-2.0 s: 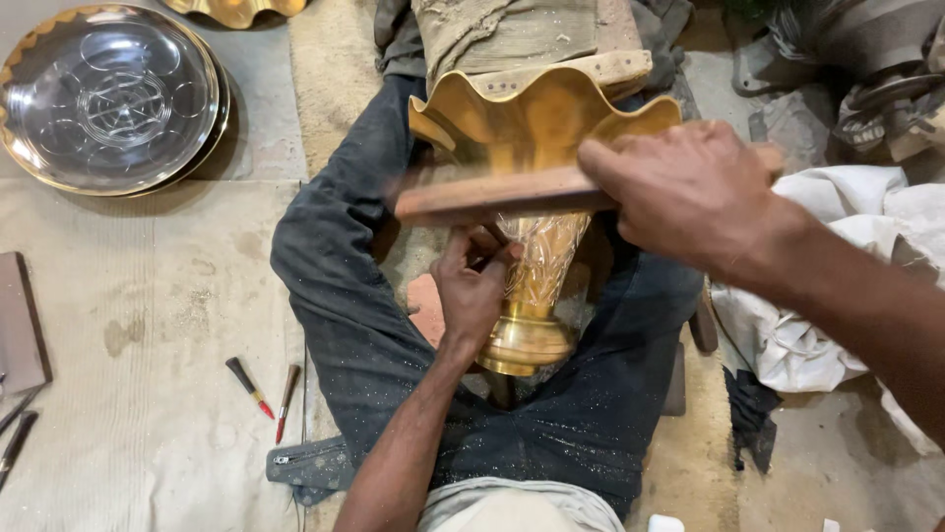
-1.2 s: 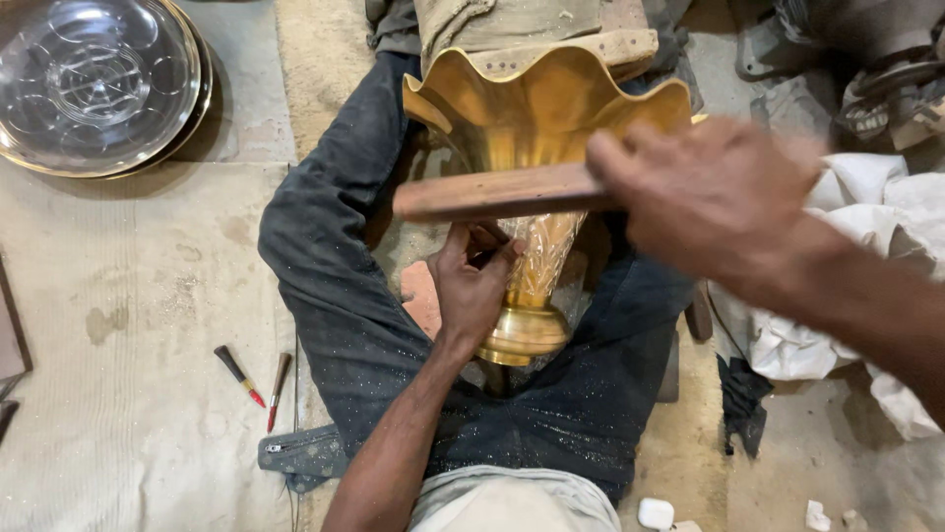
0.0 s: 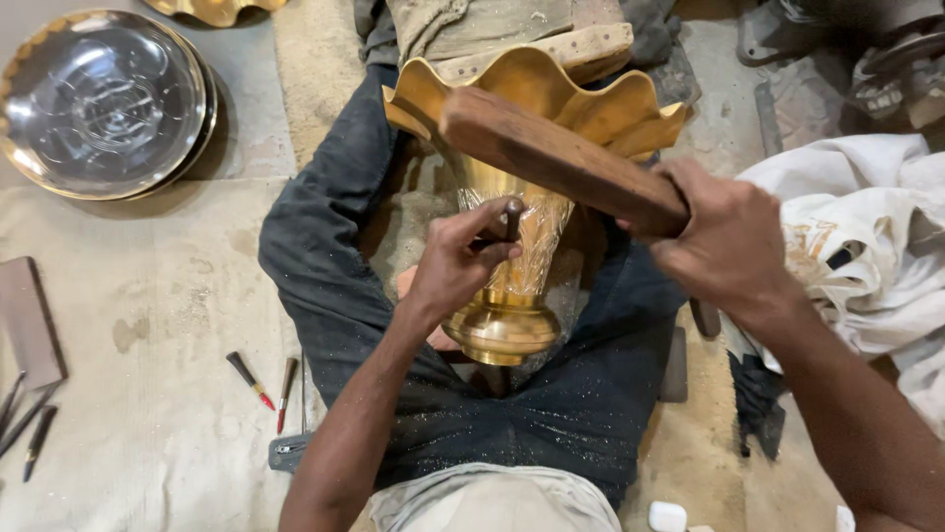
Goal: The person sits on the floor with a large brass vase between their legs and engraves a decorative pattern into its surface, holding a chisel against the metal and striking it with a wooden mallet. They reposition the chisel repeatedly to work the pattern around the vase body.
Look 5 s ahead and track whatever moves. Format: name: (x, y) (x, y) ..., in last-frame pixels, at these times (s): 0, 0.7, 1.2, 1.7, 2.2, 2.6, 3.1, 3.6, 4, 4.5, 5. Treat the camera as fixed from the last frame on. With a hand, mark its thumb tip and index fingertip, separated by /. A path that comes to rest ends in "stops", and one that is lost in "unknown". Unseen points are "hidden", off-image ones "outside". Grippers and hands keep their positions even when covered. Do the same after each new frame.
wooden mallet stick: (583, 170) (558, 99) (550, 110) (544, 129) (554, 149) (601, 90) (550, 151) (641, 105) (586, 182) (588, 195) (599, 206)
small metal chisel: (512, 222) (496, 185) (489, 192) (484, 207) (489, 213) (495, 218) (496, 216) (499, 219) (502, 226) (502, 238) (510, 245)
left hand: (520, 244)/(524, 193) (512, 204)/(505, 162) (506, 213)/(491, 175) (503, 224)/(485, 193) (503, 231)/(486, 192) (511, 232)/(499, 197) (516, 230)/(506, 195) (518, 233)/(509, 199) (524, 234)/(516, 204) (524, 242)/(520, 217) (536, 243)/(529, 227)
right hand: (631, 213)/(649, 183) (624, 148)/(614, 119) (620, 142)/(606, 115) (627, 138)/(628, 122) (623, 163)/(630, 139) (626, 154)/(632, 131) (639, 182)/(640, 153) (625, 161)/(638, 149) (646, 187)/(649, 170) (646, 198)/(647, 179) (654, 200)/(667, 188)

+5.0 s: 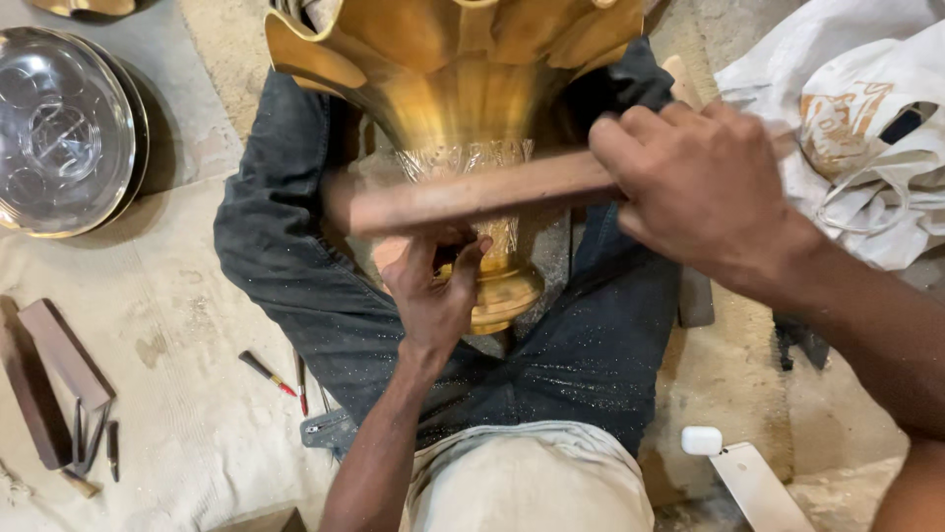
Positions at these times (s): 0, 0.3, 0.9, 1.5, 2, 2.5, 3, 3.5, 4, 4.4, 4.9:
brass vase with wavy rim: (464, 121) (464, 121) (464, 121) (464, 121) (464, 121) (464, 121) (464, 121) (448, 145) (454, 156) (441, 153) (441, 153)
wooden mallet stick: (546, 183) (562, 188) (573, 202) (725, 206) (712, 194) (700, 181) (586, 299) (588, 291) (589, 275) (673, 167) (566, 144)
small metal chisel: (450, 248) (456, 256) (464, 267) (309, 203) (366, 138) (252, 88) (239, 3) outside (331, 61) (447, 190) (455, 183)
left hand: (483, 238)/(468, 225) (485, 246)/(476, 230) (492, 267)/(476, 247) (352, 221)/(308, 177) (403, 171)/(366, 107) (311, 109)/(278, 67) (278, 12)/outside outside (340, 91)/(326, 46) (468, 218)/(463, 172) (459, 201)/(465, 165)
right hand: (616, 163)/(628, 147) (636, 183)/(650, 164) (674, 207)/(662, 180) (645, 264)/(657, 246) (638, 255)/(649, 240) (616, 251)/(632, 236) (517, 356)/(547, 291) (532, 342)/(543, 279) (533, 328)/(543, 281) (601, 266)/(639, 242) (652, 166)/(643, 123)

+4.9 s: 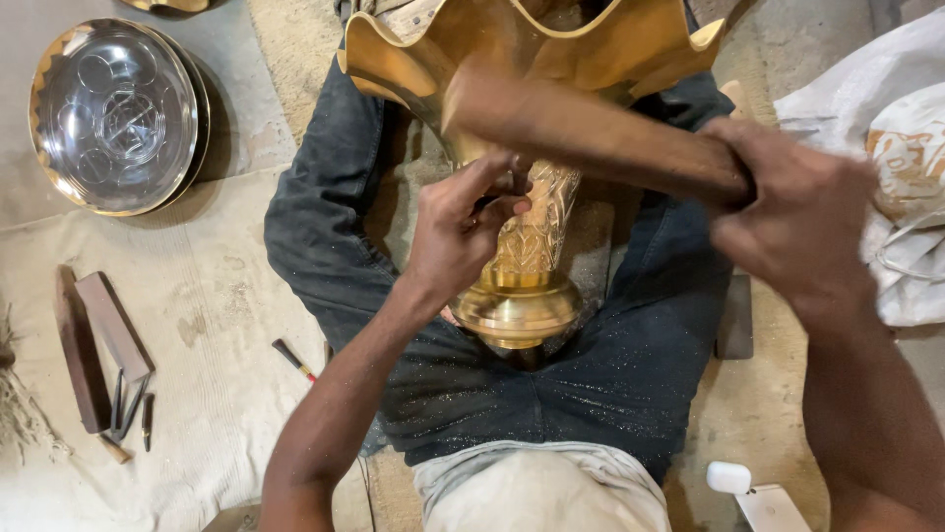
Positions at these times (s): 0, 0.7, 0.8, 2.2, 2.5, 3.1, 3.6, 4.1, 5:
wooden mallet stick: (628, 148) (664, 129) (637, 137) (815, 108) (728, 177) (653, 219) (677, 227) (686, 238) (738, 155)
small metal chisel: (518, 177) (536, 174) (534, 183) (551, 205) (558, 211) (554, 231) (565, 235) (565, 241) (520, 206)
left hand: (519, 195)/(530, 160) (520, 199)/(539, 155) (524, 197)/(544, 158) (527, 224)/(561, 189) (508, 224)/(559, 199) (534, 231)/(573, 217) (551, 236)/(606, 219) (560, 246)/(610, 231) (531, 234)/(519, 181)
right hand: (714, 174)/(709, 131) (706, 173)/(712, 147) (743, 155)/(728, 125) (693, 202)/(721, 188) (691, 216)/(726, 213) (720, 263)/(724, 234) (739, 272)/(744, 262) (726, 283)/(735, 260) (706, 243)/(758, 227)

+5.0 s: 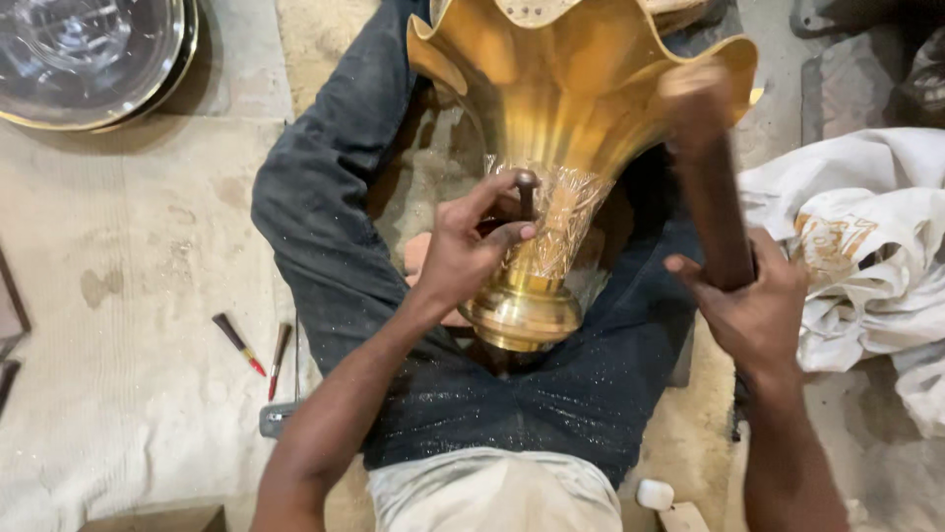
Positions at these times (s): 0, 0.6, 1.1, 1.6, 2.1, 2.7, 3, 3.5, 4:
wooden mallet stick: (713, 192) (717, 128) (703, 171) (731, 177) (702, 215) (648, 223) (709, 219) (755, 220) (770, 230)
small metal chisel: (526, 198) (533, 203) (534, 209) (538, 215) (543, 226) (532, 235) (546, 232) (551, 234) (558, 239)
left hand: (529, 227)/(531, 174) (527, 231)/(541, 186) (514, 234)/(543, 190) (522, 237)/(549, 195) (513, 244)/(554, 212) (525, 248)/(558, 218) (526, 251)/(554, 225) (530, 252)/(564, 221) (533, 255)/(570, 228)
right hand: (675, 264)/(718, 256) (702, 193)/(719, 162) (700, 216)/(704, 184) (699, 224)/(713, 178) (685, 257)/(693, 234) (706, 271)/(706, 237) (693, 255)/(714, 234) (692, 246)/(719, 233) (704, 252)/(736, 251)

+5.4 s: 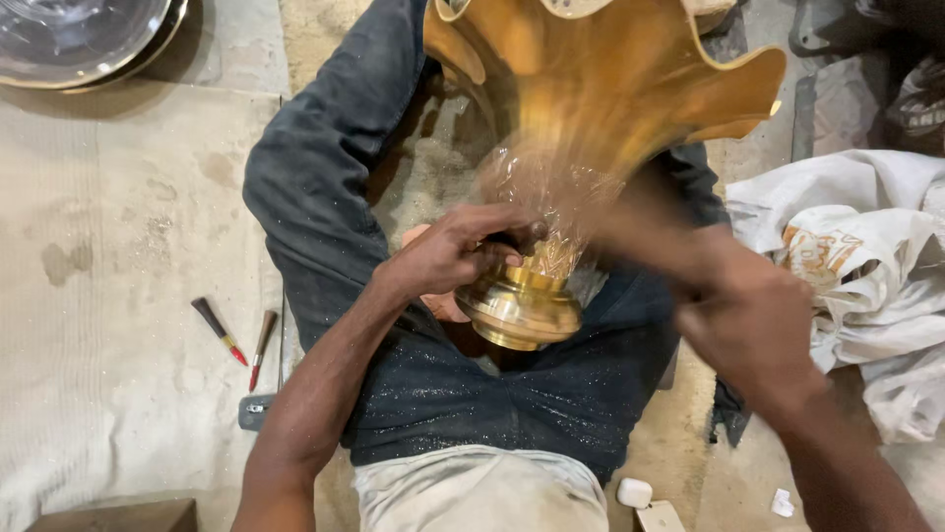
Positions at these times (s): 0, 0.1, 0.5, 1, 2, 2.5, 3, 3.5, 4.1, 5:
brass vase with wavy rim: (569, 140) (569, 140) (570, 152) (583, 159) stops
wooden mallet stick: (635, 229) (623, 234) (623, 321) (593, 346) (653, 281) (687, 202) (676, 137) (687, 111) (723, 82) (680, 130)
small metal chisel: (526, 236) (514, 231) outside outside (513, 143) (532, 165) (562, 173) (562, 171) (557, 179) (557, 187)
left hand: (514, 256)/(541, 230) (513, 240)/(535, 202) (440, 15)/outside outside (539, 167)/(530, 140) (538, 199)/(556, 149) (550, 198)/(578, 141) (560, 201)/(572, 145) (559, 199)/(566, 158) (553, 216)/(558, 173)
right hand: (690, 275)/(694, 248) (698, 296)/(702, 260) (561, 379)/(570, 362) (529, 398)/(521, 367) (591, 324)/(597, 316) (667, 255)/(703, 233) (752, 183)/(763, 153) (761, 158)/(778, 126) (739, 165)/(749, 137) (748, 150)/(762, 126)

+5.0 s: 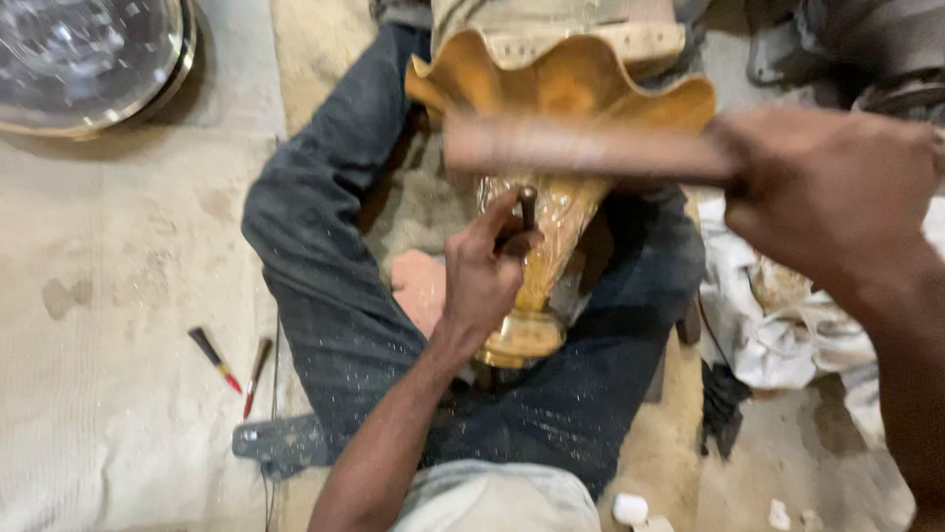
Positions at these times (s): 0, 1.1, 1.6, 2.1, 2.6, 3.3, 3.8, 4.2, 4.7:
wooden mallet stick: (635, 155) (584, 128) (572, 152) (559, 190) (621, 209) (613, 217) (594, 208) (615, 206) (596, 223)
small metal chisel: (529, 210) (509, 236) (495, 244) (495, 254) (437, 228) (530, 240) (525, 243) (522, 249) (522, 253)
left hand: (527, 236)/(529, 197) (531, 250)/(518, 228) (525, 254)/(510, 233) (525, 255)/(513, 250) (478, 238)/(441, 203) (507, 259)/(543, 216) (528, 267)/(532, 233) (521, 271)/(528, 245) (528, 273)/(527, 250)
right hand: (696, 171)/(706, 149) (690, 201)/(686, 178) (687, 208)/(686, 176) (692, 213)/(687, 193) (719, 254)/(718, 222) (679, 282)/(673, 249) (675, 253)/(662, 227) (685, 242)/(682, 191) (675, 234)/(670, 219)

